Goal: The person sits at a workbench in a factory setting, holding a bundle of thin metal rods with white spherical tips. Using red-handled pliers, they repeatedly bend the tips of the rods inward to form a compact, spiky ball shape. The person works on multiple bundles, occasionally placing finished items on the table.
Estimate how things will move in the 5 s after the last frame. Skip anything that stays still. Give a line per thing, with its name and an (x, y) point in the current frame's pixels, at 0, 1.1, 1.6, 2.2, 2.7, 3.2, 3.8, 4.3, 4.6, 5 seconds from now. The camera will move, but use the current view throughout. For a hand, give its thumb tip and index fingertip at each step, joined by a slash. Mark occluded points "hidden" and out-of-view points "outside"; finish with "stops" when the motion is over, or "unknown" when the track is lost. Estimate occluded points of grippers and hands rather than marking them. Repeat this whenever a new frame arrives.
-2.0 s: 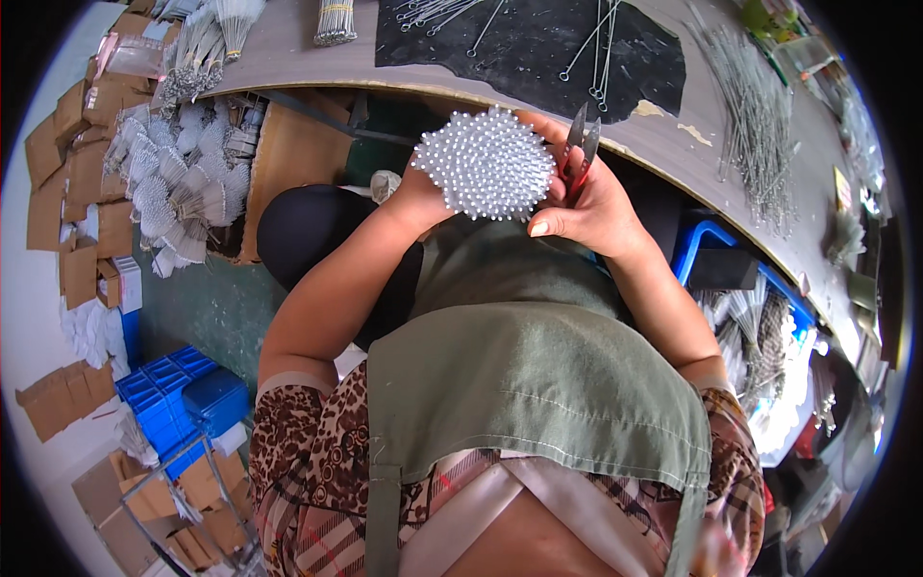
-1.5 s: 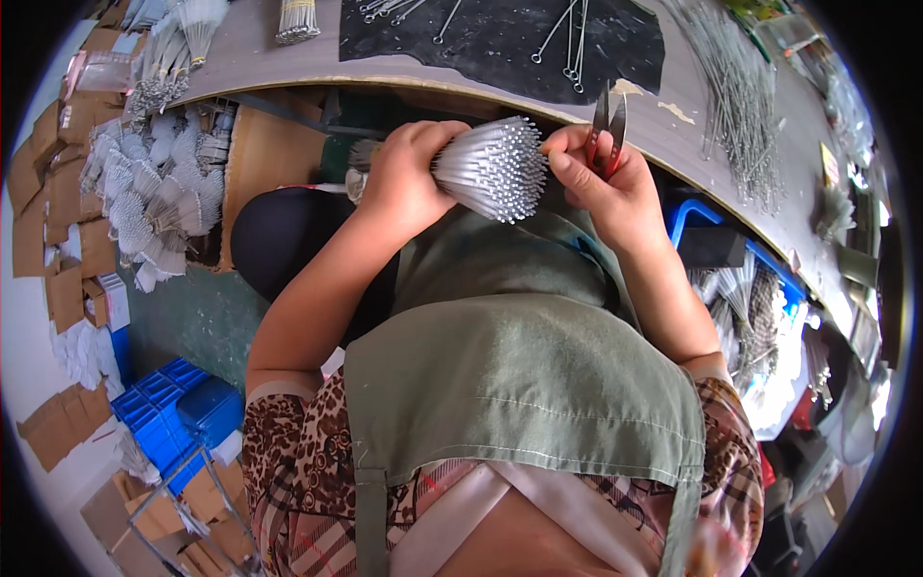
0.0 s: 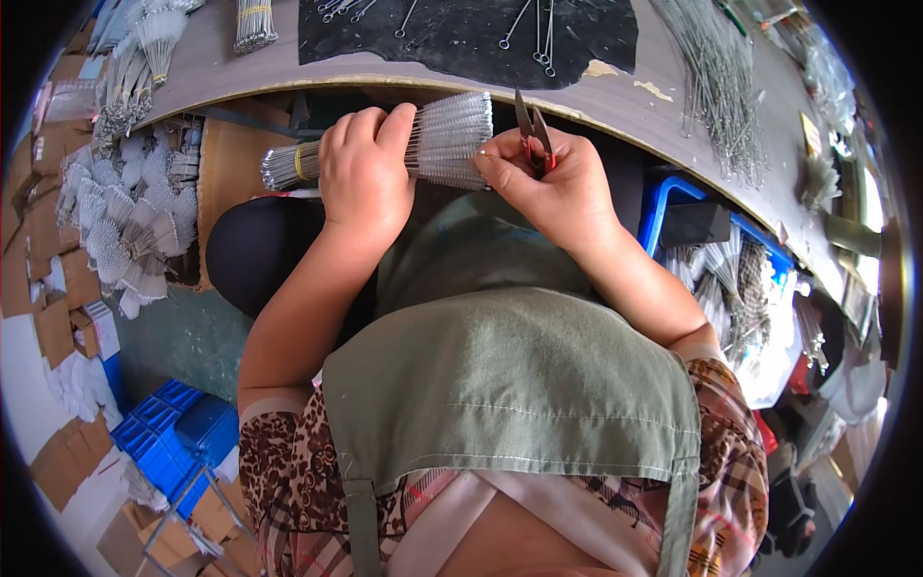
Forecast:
bundle of white-tipped wire brushes: (392, 151) (401, 144) (417, 156) (418, 169) (421, 171) (397, 153) (398, 154) (400, 157) (401, 153) (410, 148)
red-handled snips: (534, 136) (530, 136) (538, 129) (517, 187) (514, 184) (537, 154) (525, 159) (505, 146) (505, 141) (522, 113)
left hand: (397, 158)/(411, 109) (437, 152)/(441, 110) (428, 171)/(419, 120) (423, 174)/(410, 118) (423, 175)/(415, 121) (420, 161)/(436, 130) (421, 155)/(435, 117) (419, 161)/(432, 124) (405, 150)/(418, 114) (415, 133)/(430, 104)
right hand: (482, 164)/(490, 166) (480, 190)/(469, 112) (555, 150)/(529, 145) (539, 196)/(534, 182) (536, 190)/(536, 186) (566, 169)/(538, 166) (554, 166)/(516, 186) (536, 152)/(491, 190) (532, 138)/(481, 173) (523, 148)/(482, 122)

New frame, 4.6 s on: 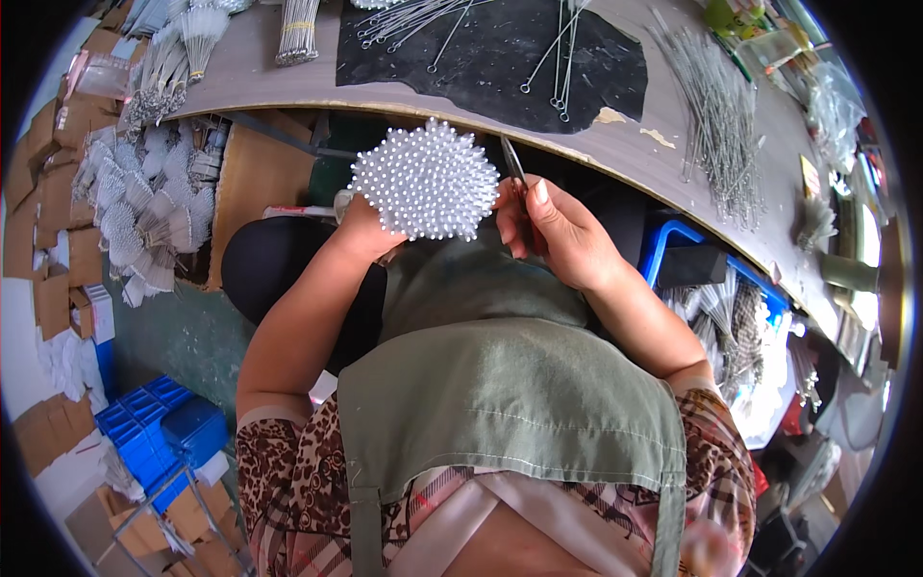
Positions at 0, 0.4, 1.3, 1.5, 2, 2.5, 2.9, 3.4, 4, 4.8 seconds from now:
bundle of white-tipped wire brushes: (423, 182) (431, 177) (286, 102) (202, 102) (184, 40) hidden (351, 211) (392, 211) (410, 208) (300, 233)
red-handled snips: (519, 179) (537, 155) (399, 196) hidden hidden hidden (429, 160) (494, 104) (504, 89) (387, 211)
left hand: (427, 179)/(441, 146) (438, 164)/(453, 138) (363, 147)/(322, 66) (269, 119)/(259, 56) (209, 49)/outside unknown
right hand: (543, 178)/(495, 207) (536, 185)/(500, 160) (395, 225)/(393, 216) (384, 212)/(384, 206) (351, 183)/(348, 179) (219, 314)/(215, 315) (403, 180)/(390, 195) (466, 110)/(457, 127) (466, 113)/(462, 117) (382, 220)/(374, 230)

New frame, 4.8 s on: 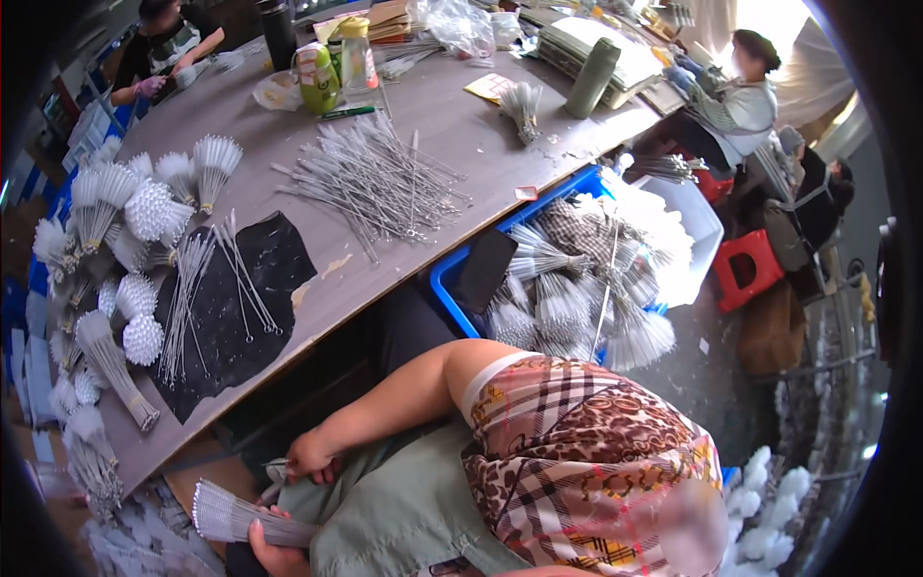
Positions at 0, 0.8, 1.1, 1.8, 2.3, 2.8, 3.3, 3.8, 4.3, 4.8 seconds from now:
bundle of white-tipped wire brushes: (252, 521) (237, 489) (265, 478) (277, 468) (272, 471) (274, 470) (268, 471) (259, 474) (251, 474) (276, 468)
red-handled snips: (286, 464) (308, 492) (281, 418) (220, 377) (236, 372) (241, 372) (239, 382) (245, 378) (260, 388) (249, 370)
left hand: (250, 524)/(258, 510) (253, 502)/(248, 473) (280, 487)/(266, 453) (290, 475)/(286, 452) (283, 474)/(280, 455) (287, 477)/(282, 455) (291, 482)/(283, 458) (294, 487)/(278, 462) (294, 478)/(268, 460) (303, 461)/(285, 444)
right hand: (288, 473)/(292, 482) (280, 504)/(286, 513) (279, 430)/(289, 448) (220, 409)/(233, 408) (247, 424)/(226, 407) (249, 423)/(235, 404) (249, 436)/(236, 414) (253, 439)/(245, 419) (261, 434)/(251, 429) (274, 418)/(271, 415)

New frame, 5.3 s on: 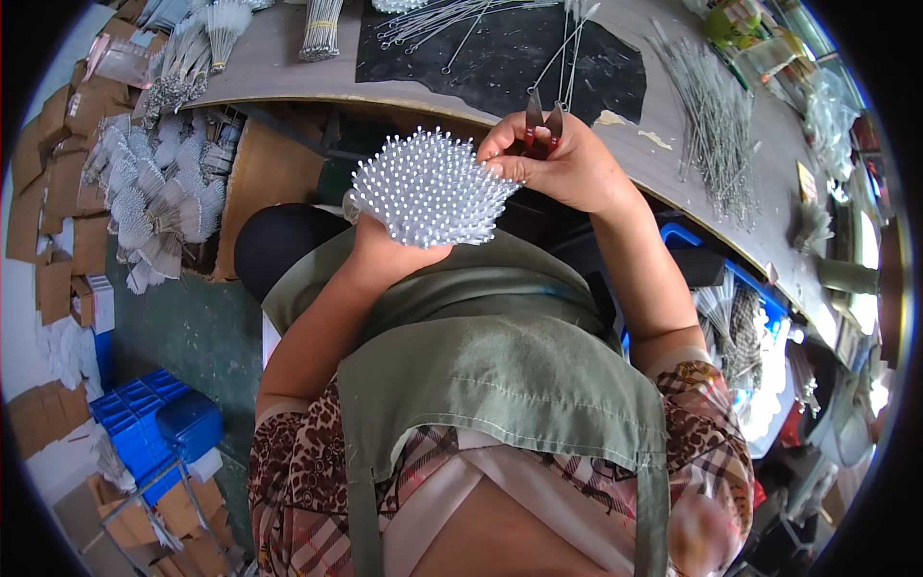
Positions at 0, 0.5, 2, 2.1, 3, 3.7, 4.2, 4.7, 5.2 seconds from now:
bundle of white-tipped wire brushes: (427, 195) (442, 190) (417, 173) (418, 177) (416, 188) (431, 198) (434, 190) (436, 188) (442, 188)
red-handled snips: (541, 130) (536, 146) (462, 144) (463, 148) (471, 120) (523, 85) (522, 76) (517, 77) (532, 76)
left hand: (459, 220)/(464, 189) (465, 227)/(472, 186) (421, 216)/(440, 186) (426, 221)/(445, 187) (425, 237)/(445, 203) (446, 216)/(459, 196) (451, 206)/(460, 191) (454, 200)/(462, 191) (459, 203)/(468, 192)
right hand: (491, 168)/(489, 159) (501, 166)/(501, 159) (557, 61)/(540, 40) (536, 67)/(516, 51) (449, 156)/(441, 160) (479, 107)/(483, 103) (488, 99)/(509, 111) (482, 104)/(489, 110) (494, 95)/(510, 111)

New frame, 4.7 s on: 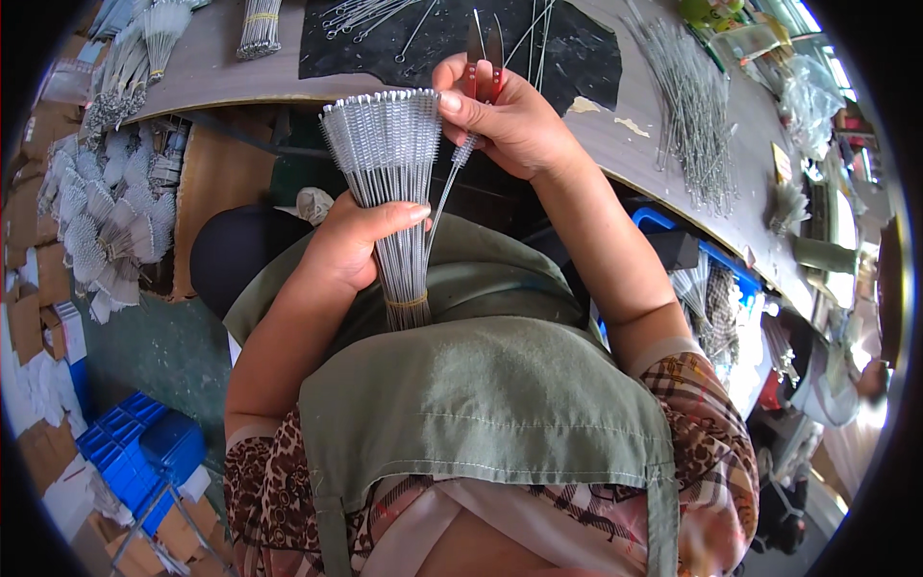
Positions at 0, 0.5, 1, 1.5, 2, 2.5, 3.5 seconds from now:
bundle of white-tipped wire brushes: (394, 195) (400, 195) (396, 199) (402, 201) (370, 193) (429, 169) (396, 208)
red-handled snips: (485, 66) (501, 65) (493, 65) (502, 69) (473, 57) (578, 69) (490, 80)
left hand: (415, 209)/(422, 195) (421, 212)/(430, 196) (415, 210)/(422, 194) (415, 210)/(430, 196) (382, 203)/(388, 174) (444, 190)/(454, 158) (412, 223)/(423, 199)
right hand: (444, 100)/(451, 105) (457, 90)/(476, 106) (450, 95)/(456, 101) (465, 101)/(462, 107) (430, 89)/(426, 103) (538, 91)/(527, 107) (447, 111)/(443, 112)

